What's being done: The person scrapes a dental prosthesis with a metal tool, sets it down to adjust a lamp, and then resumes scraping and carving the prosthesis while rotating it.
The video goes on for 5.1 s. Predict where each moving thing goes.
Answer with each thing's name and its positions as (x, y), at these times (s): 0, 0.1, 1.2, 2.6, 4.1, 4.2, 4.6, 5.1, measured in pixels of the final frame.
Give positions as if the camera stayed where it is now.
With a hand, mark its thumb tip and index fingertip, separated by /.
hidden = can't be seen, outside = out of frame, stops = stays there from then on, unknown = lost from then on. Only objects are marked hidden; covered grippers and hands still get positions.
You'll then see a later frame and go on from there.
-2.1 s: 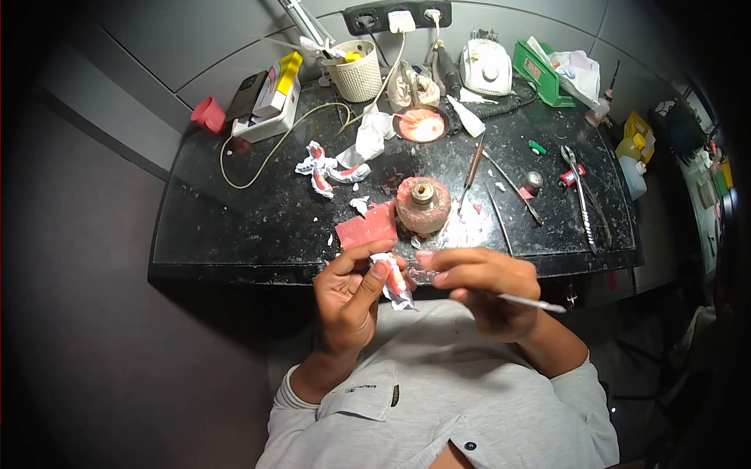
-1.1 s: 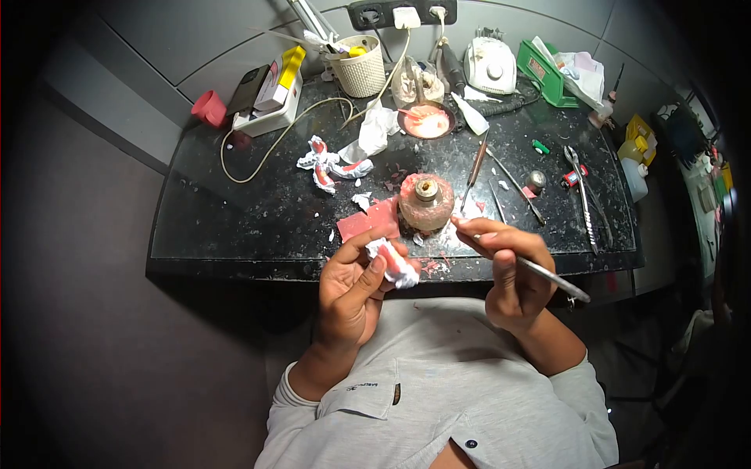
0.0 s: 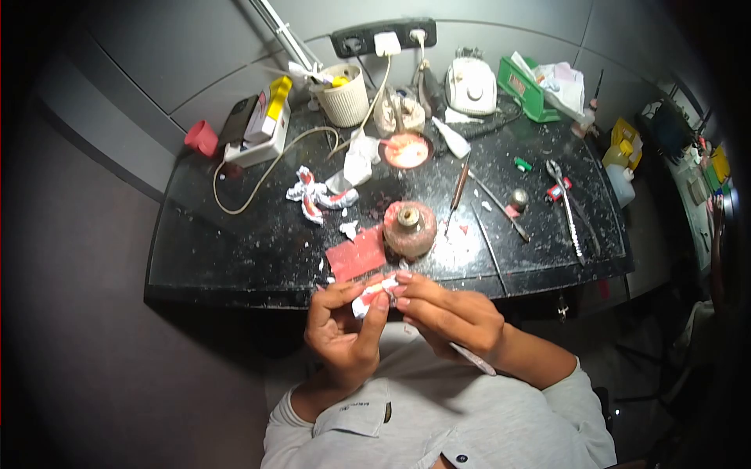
white dental cast with pink wax prosthesis: (374, 292) (372, 293) (372, 289) (375, 303) (384, 291) (392, 294) (401, 308) (401, 306)
metal carving tool: (455, 347) (457, 345) (462, 327) (451, 295) (467, 303) (464, 304) (464, 309) (484, 319)
left hand: (380, 297)/(358, 288) (378, 297)/(356, 284) (373, 291)/(361, 271) (361, 283)/(365, 253) (388, 300)/(369, 281) (398, 306)/(386, 283) (375, 295)/(408, 265) (384, 292)/(412, 273)
right hand: (410, 312)/(405, 296) (409, 315)/(405, 296) (419, 298)/(408, 291) (415, 307)/(402, 301) (424, 295)/(421, 273) (421, 294)/(423, 272) (428, 299)/(426, 281) (432, 305)/(425, 288)

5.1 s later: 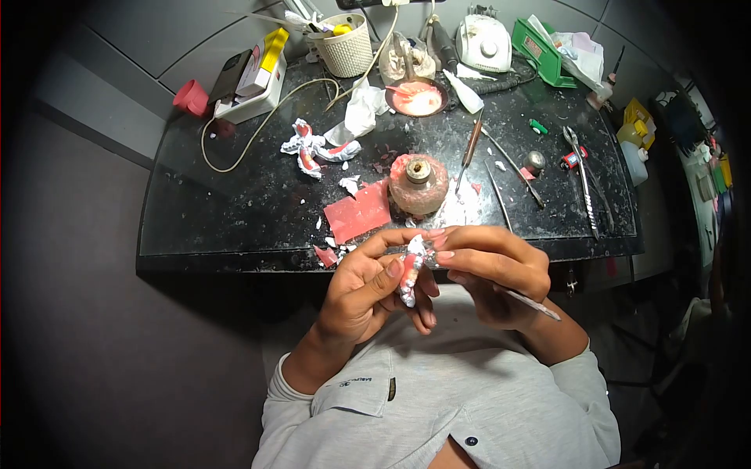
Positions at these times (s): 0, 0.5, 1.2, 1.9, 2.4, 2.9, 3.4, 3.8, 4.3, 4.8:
white dental cast with pink wax prosthesis: (411, 271) (407, 271) (401, 267) (400, 257) (401, 257) (400, 264) (402, 267) (403, 264) (387, 266) (385, 271)
metal carving tool: (507, 291) (497, 301) (515, 273) (486, 295) (487, 295) (494, 300) (492, 304) (486, 310) (553, 266) (587, 251)
left hand: (393, 255)/(423, 233) (385, 256)/(420, 239) (381, 250)/(412, 235) (396, 262)/(395, 228) (395, 262)/(397, 227) (385, 259)/(401, 230) (378, 252)/(408, 230) (379, 245)/(418, 236) (371, 242)/(409, 239) (371, 241)/(403, 246)
right hand: (447, 271)/(442, 252) (435, 277)/(438, 265) (461, 240)/(461, 229) (431, 281)/(430, 262) (435, 276)/(433, 259) (438, 270)/(434, 264) (440, 264)/(435, 259) (439, 275)/(432, 257) (519, 233)/(513, 211) (564, 229)/(553, 207)

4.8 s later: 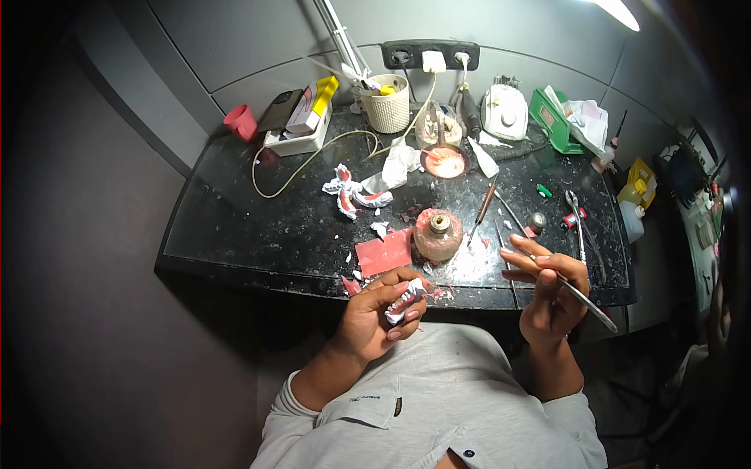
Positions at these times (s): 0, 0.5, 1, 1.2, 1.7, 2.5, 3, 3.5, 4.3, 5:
white dental cast with pink wax prosthesis: (405, 300) (395, 269) (397, 263) (393, 268) (425, 282) (403, 319) (397, 320) (403, 294) (414, 291) (415, 291)
metal carving tool: (568, 286) (578, 274) (604, 267) (601, 277) (515, 345) (472, 355) (458, 355) (490, 338) (484, 316) (490, 318)
left hand: (397, 274)/(422, 281) (384, 269)/(402, 244) (403, 281)/(389, 232) (410, 284)/(374, 242) (443, 298)/(400, 257) (376, 277)/(425, 287) (380, 289)/(387, 254) (380, 273)/(420, 262) (408, 297)/(408, 252) (416, 307)/(401, 253)
right hand: (549, 269)/(542, 253) (560, 260)/(550, 247) (589, 249)/(578, 235) (577, 250)/(570, 237) (472, 308)/(473, 297) (431, 341)/(431, 329) (420, 344)/(417, 331) (441, 321)/(444, 310) (443, 309)/(442, 303) (447, 313)/(447, 306)

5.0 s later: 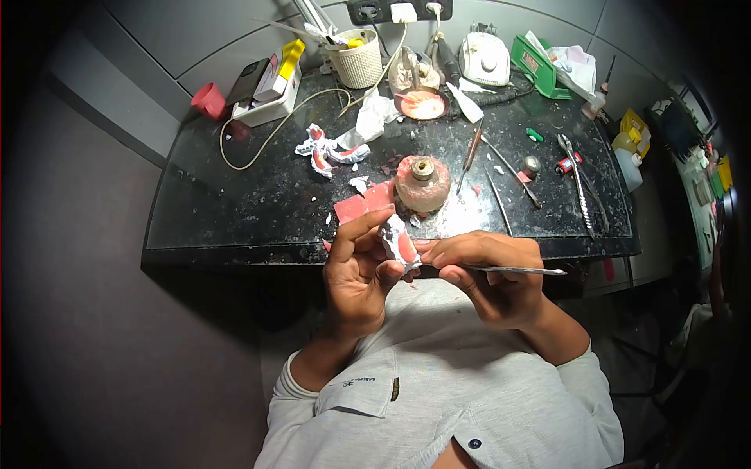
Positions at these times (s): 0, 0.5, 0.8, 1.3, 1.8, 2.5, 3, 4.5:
white dental cast with pink wax prosthesis: (400, 244) (402, 244) (406, 247) (410, 251) (411, 254) (411, 258) (417, 262) (395, 278)
metal carving tool: (490, 269) (490, 264) (491, 256) (490, 249) (485, 242) (480, 241) (482, 243) (483, 292)
left hand: (403, 262)/(380, 203) (404, 262)/(384, 204) (404, 262)/(393, 206) (402, 261)/(404, 211) (391, 256)/(411, 212) (388, 249)/(420, 218) (396, 247)/(429, 226) (349, 213)/(430, 262)
right hand: (439, 266)/(438, 258) (438, 263)/(438, 255) (443, 260)/(442, 253) (449, 262)/(441, 254) (448, 258)/(442, 255) (447, 258)/(436, 251) (450, 269)/(439, 261) (433, 288)/(425, 276)

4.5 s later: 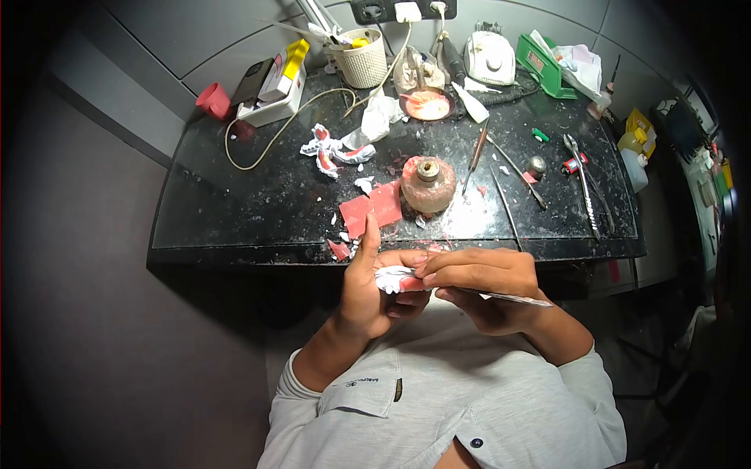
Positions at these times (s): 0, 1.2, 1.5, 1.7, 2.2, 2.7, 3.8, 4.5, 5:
white dental cast with pink wax prosthesis: (400, 279) (402, 246) (400, 236) (398, 237) (404, 269) (406, 270) (408, 271) (404, 268) (402, 266)
metal carving tool: (487, 294) (565, 208) (575, 207) (561, 217) (493, 286) (479, 299) (478, 301) (475, 298) (476, 294)
left hand: (354, 214)/(435, 263) (378, 226)/(394, 198) (380, 227)/(382, 195) (376, 217)/(395, 195) (335, 207)/(435, 247) (361, 222)/(438, 262) (363, 213)/(439, 266) (348, 208)/(436, 255) (328, 197)/(437, 255)
right hand: (437, 290)/(430, 278) (541, 211)/(533, 206) (550, 217)/(539, 211) (521, 229)/(515, 223) (455, 281)/(451, 265) (438, 291)/(431, 275) (438, 292)/(432, 278) (437, 284)/(428, 271) (436, 281)/(430, 266)

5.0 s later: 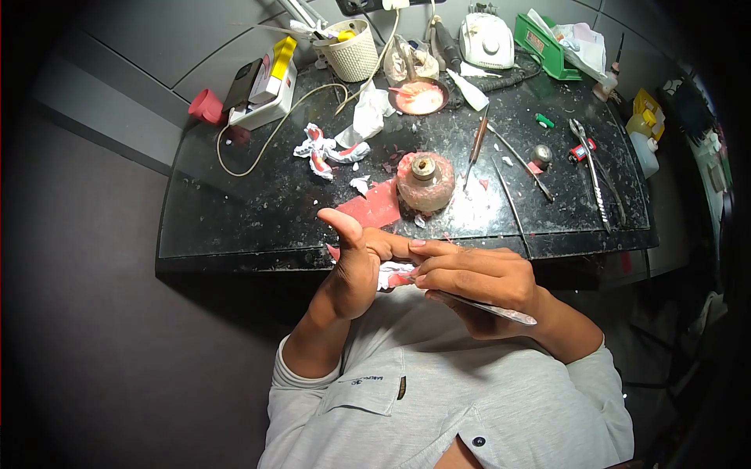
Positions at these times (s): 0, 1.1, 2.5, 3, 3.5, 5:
left hand: (311, 213)/(437, 258) (310, 206)/(424, 244) (306, 197)/(426, 245) (312, 189)/(429, 244) (317, 193)/(434, 239) (309, 233)/(441, 241)

